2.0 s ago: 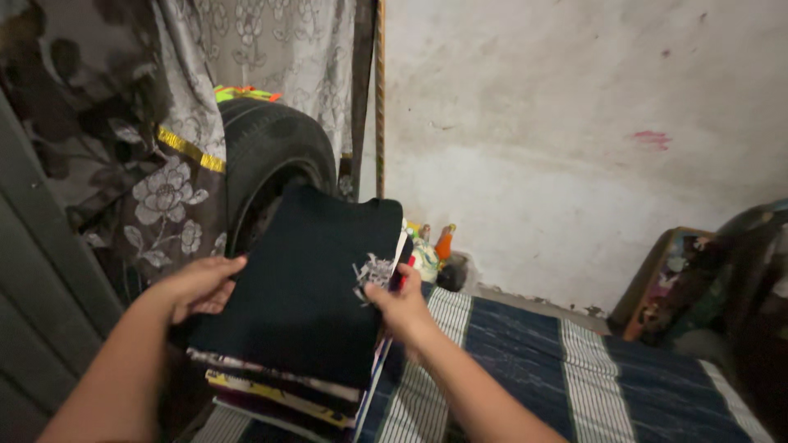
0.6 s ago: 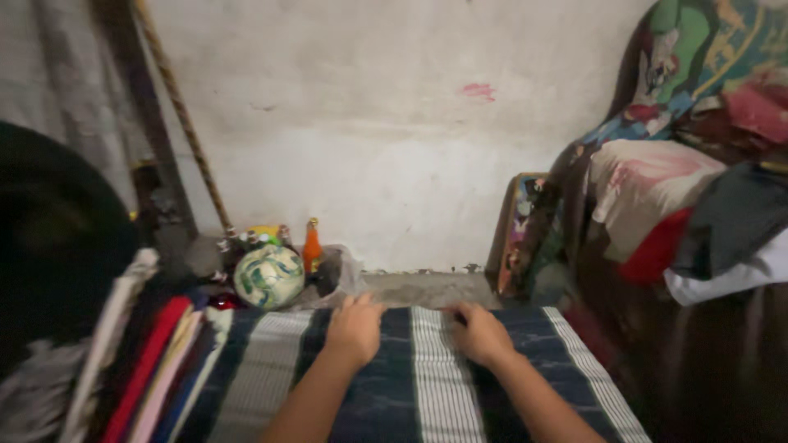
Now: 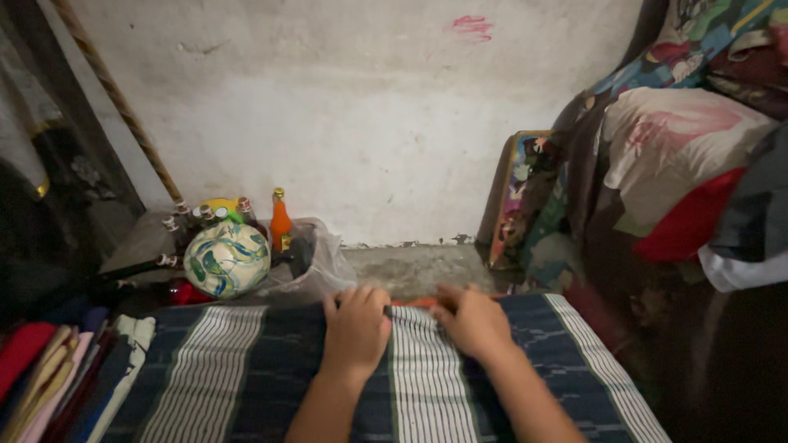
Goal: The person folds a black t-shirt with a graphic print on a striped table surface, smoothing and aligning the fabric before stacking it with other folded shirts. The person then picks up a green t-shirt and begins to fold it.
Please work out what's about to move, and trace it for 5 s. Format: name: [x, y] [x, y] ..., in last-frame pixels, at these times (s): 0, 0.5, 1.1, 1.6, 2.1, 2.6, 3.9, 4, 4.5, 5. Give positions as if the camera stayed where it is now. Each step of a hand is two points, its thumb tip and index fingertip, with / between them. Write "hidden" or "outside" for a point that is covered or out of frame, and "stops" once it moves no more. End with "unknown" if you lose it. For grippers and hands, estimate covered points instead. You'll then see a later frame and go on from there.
navy and white striped cloth: [406, 373] [384, 378] [421, 390] [473, 361] [480, 377] [521, 411] stops
left hand: [388, 318]/[388, 305] [408, 338]/[400, 306] [422, 330]/[385, 317] [419, 332]/[384, 328] [417, 337]/[384, 333] [423, 397]/[401, 348] outside outside outside outside
right hand: [438, 305]/[444, 301] [423, 347]/[419, 322] [505, 359]/[521, 324] [513, 371]/[530, 336] [513, 380]/[534, 345] [497, 425]/[512, 378] outside unknown

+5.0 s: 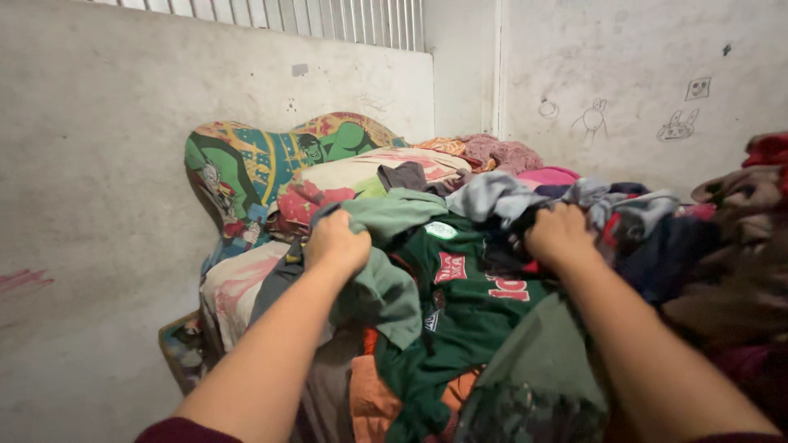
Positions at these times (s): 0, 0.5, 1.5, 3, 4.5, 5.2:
green t-shirt: [382, 265] [244, 312] outside outside outside outside
light gray garment: [579, 203] [512, 256] [512, 256] [512, 256] hidden hidden
left hand: [359, 234]/[348, 221] [223, 222]/[224, 193] outside outside outside unknown
right hand: [536, 231]/[546, 222] [393, 257]/[410, 211] outside outside outside outside

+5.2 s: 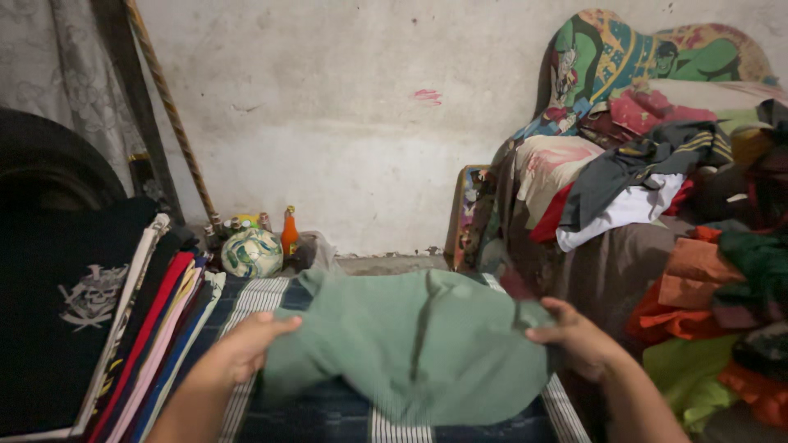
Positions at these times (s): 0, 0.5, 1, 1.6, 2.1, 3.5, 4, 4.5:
green t-shirt: [412, 345] [387, 253] [368, 357] [369, 353] [377, 325] [380, 349] [380, 338] [367, 337]
left hand: [300, 315]/[302, 319] [234, 176]/[255, 186] [204, 357]/[189, 346] [228, 307]/[231, 315] [250, 340]/[241, 351] [259, 294]/[238, 300] [367, 295]/[373, 285] [405, 310]/[403, 300]
right hand: [527, 331]/[538, 296] [529, 210]/[518, 188] [528, 358]/[513, 355] [518, 337]/[512, 343] [501, 317]/[500, 318] [487, 289]/[496, 292] [484, 266]/[488, 246] [451, 283]/[450, 273]

